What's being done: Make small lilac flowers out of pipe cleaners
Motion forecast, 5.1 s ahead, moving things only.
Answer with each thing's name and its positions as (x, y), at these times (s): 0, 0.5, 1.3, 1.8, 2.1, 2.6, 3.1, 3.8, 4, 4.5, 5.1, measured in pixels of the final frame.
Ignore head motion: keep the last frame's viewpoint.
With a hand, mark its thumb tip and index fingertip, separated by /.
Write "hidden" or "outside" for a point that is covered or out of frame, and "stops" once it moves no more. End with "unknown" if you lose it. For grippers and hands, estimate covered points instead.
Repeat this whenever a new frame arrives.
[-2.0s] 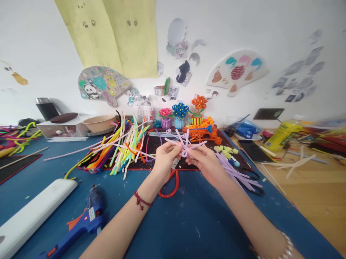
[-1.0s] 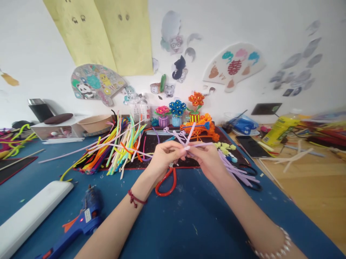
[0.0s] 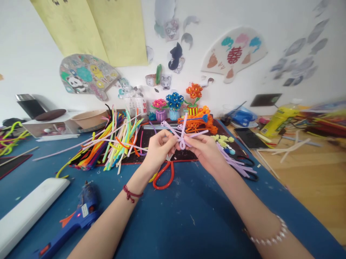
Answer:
lilac pipe cleaner flower: (182, 138) (183, 139) (186, 140) (187, 138) (186, 137) (186, 141) (185, 137) (188, 141) (190, 142) (186, 137) (184, 135)
left hand: (181, 137)/(174, 142) (182, 137)/(178, 144) (185, 144)/(188, 146) (182, 142)/(180, 147) (186, 140)/(186, 143) (183, 148)/(184, 150) (186, 142)/(186, 142) (187, 146)/(189, 148) (188, 148)/(190, 150) (184, 139)/(183, 141) (180, 137)/(181, 139)
right hand: (184, 138)/(183, 140) (183, 140)/(186, 137) (186, 142)/(189, 136) (187, 138)/(192, 136) (186, 139)/(191, 139) (185, 143)/(198, 144) (187, 139)/(197, 146) (188, 144)/(202, 146) (190, 145)/(203, 145) (187, 137)/(188, 130) (185, 137)/(184, 139)

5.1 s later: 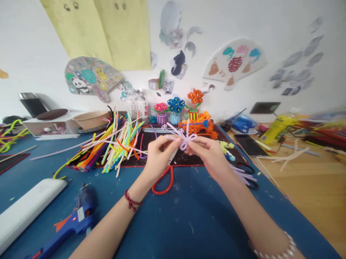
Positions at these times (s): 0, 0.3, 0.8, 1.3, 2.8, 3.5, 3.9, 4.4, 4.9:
lilac pipe cleaner flower: (185, 140) (185, 139) (185, 142) (183, 146) (186, 142) (187, 142) (186, 143) (187, 146) (188, 148)
left hand: (182, 142)/(183, 143) (179, 138)/(181, 142) (179, 140)/(184, 146) (187, 157)/(180, 159) (185, 146)/(182, 150) (186, 142)/(184, 148) (188, 146)/(186, 149) (189, 150)/(188, 151) (185, 157)/(186, 158)
right hand: (186, 142)/(186, 144) (187, 142)/(186, 140) (186, 144)/(186, 143) (182, 151)/(183, 148) (188, 145)/(188, 142) (187, 145)/(196, 132) (185, 147)/(197, 132) (188, 148)/(201, 132) (190, 148)/(198, 136)

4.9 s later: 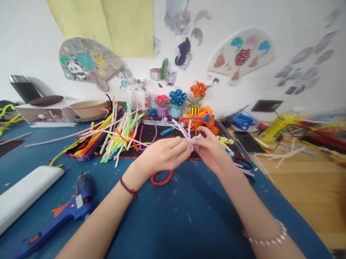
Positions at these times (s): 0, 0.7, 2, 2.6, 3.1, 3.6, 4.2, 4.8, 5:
lilac pipe cleaner flower: (190, 141) (188, 137) (187, 138) (187, 140) (192, 142) (188, 135) (185, 134) (187, 135) (191, 138)
left hand: (186, 149)/(187, 150) (188, 139)/(186, 144) (185, 135)/(184, 141) (186, 144)/(185, 144) (189, 145)/(193, 151) (188, 134)/(187, 139) (190, 137)/(186, 140) (190, 139)/(188, 141) (192, 142)/(191, 142)
right hand: (191, 140)/(200, 129) (192, 140)/(192, 136) (191, 143)/(189, 137) (189, 144)/(193, 137) (193, 141)/(197, 132) (191, 138)/(194, 133) (188, 139)/(190, 138) (189, 137)/(189, 145) (192, 138)/(196, 149)

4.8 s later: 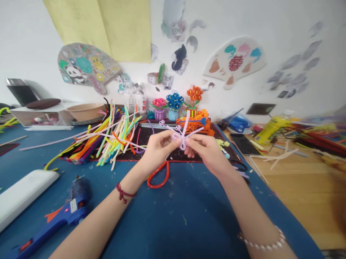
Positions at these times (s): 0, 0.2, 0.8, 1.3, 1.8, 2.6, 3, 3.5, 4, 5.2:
left hand: (185, 142)/(183, 144) (187, 145)/(186, 145) (188, 145)/(186, 147) (189, 144)/(186, 145) (181, 135)/(179, 137) (185, 141)/(181, 141) (184, 140)/(181, 142) (186, 141)/(182, 146) (181, 136)/(179, 140) (182, 137)/(175, 142)
right hand: (185, 140)/(185, 148) (187, 141)/(192, 152) (189, 144)/(193, 152) (186, 137)/(184, 140) (186, 137)/(186, 138) (184, 141)/(183, 142) (182, 140)/(182, 144) (186, 140)/(187, 141) (178, 145)/(179, 147) (181, 143)/(182, 144)

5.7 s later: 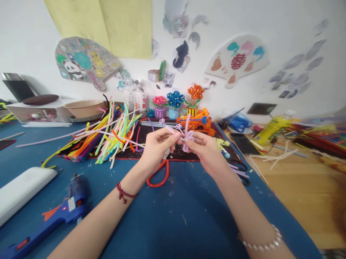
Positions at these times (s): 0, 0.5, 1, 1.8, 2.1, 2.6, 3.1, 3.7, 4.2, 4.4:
left hand: (183, 135)/(182, 138) (181, 132)/(181, 135) (193, 156)/(185, 155) (194, 149)/(181, 155) (194, 151)/(179, 156) (192, 148)/(181, 155) (189, 140)/(185, 146) (187, 139)/(184, 144) (187, 138)/(181, 146) (186, 138)/(180, 146)
right hand: (184, 141)/(184, 138) (183, 141)/(183, 140) (185, 141)/(184, 141) (190, 138)/(186, 138) (190, 138)/(186, 140) (187, 146)/(186, 140) (187, 139)/(193, 128) (186, 141)/(189, 132) (184, 141)/(188, 130) (184, 141)/(187, 130)

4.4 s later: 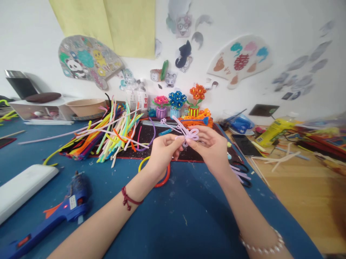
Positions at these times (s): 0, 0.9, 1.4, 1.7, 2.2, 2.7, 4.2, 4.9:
lilac pipe cleaner flower: (189, 137) (190, 140) (192, 137) (191, 138) (188, 140) (185, 141) (191, 141) (192, 143)
left hand: (188, 138)/(182, 146) (187, 138)/(183, 149) (191, 142)/(190, 142) (187, 139)/(186, 142) (183, 140)/(182, 146) (181, 140)/(179, 148) (191, 143)/(189, 144) (183, 148)/(183, 152)
right hand: (186, 141)/(189, 130) (189, 143)/(188, 128) (191, 141)/(190, 125) (191, 142)/(188, 125) (191, 143)/(182, 130) (189, 145)/(180, 130) (191, 142)/(194, 119) (188, 143)/(186, 127)

